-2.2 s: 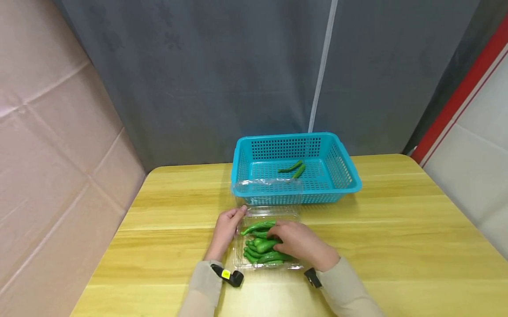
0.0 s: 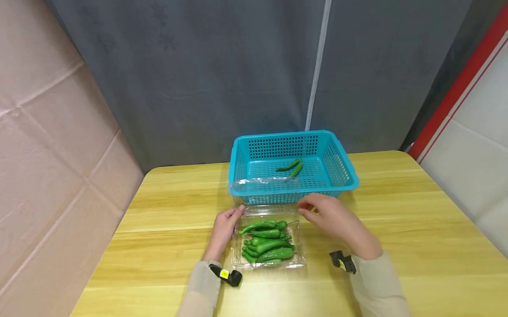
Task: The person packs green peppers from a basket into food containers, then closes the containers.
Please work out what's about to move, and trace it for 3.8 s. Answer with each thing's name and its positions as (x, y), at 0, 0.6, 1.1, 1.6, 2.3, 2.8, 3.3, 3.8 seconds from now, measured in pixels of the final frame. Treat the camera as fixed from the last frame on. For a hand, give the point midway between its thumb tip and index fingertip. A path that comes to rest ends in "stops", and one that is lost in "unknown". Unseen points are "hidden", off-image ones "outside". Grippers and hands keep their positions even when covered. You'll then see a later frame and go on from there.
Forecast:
right hand: (299, 211) (316, 195) (310, 189) (305, 183) (299, 178) stops

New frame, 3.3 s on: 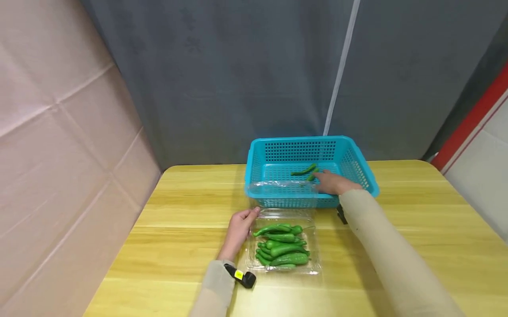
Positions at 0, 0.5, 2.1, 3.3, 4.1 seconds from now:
pair of slim green peppers: (309, 172) (309, 172) (310, 180) (309, 185) (313, 172)
right hand: (313, 180) (313, 184) (324, 192) (326, 191) (332, 180)

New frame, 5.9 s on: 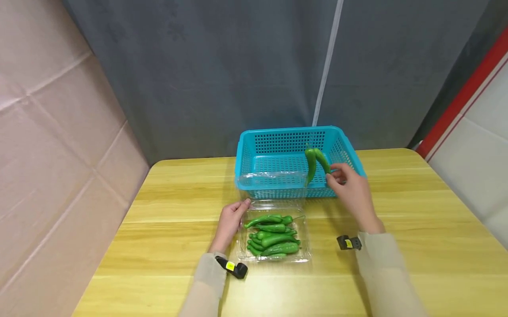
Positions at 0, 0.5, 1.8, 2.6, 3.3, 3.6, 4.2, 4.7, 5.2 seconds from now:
pair of slim green peppers: (316, 163) (315, 167) (292, 202) (270, 234) stops
right hand: (330, 173) (328, 176) (306, 203) (280, 226) (283, 225) (283, 225) (283, 219) (297, 208) (304, 189)

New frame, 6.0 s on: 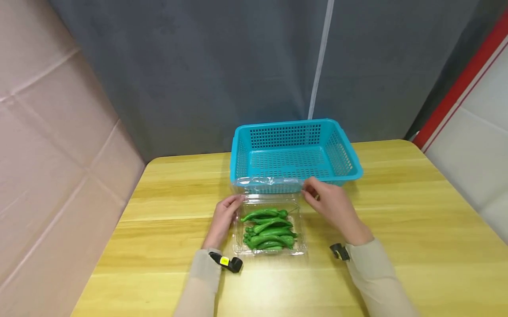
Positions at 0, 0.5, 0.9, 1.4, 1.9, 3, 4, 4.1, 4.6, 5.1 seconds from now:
left hand: (244, 199) (239, 198) (240, 199) (241, 200) (239, 201) (240, 199) (237, 230) (237, 234) (239, 246) (239, 247)
right hand: (304, 193) (307, 207) (304, 217) (302, 222) (302, 225) (301, 250) (302, 242) stops

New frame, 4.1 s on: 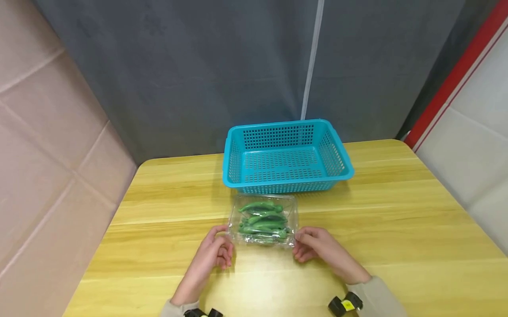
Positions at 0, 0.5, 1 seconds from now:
left hand: (230, 236) (232, 249) (232, 249)

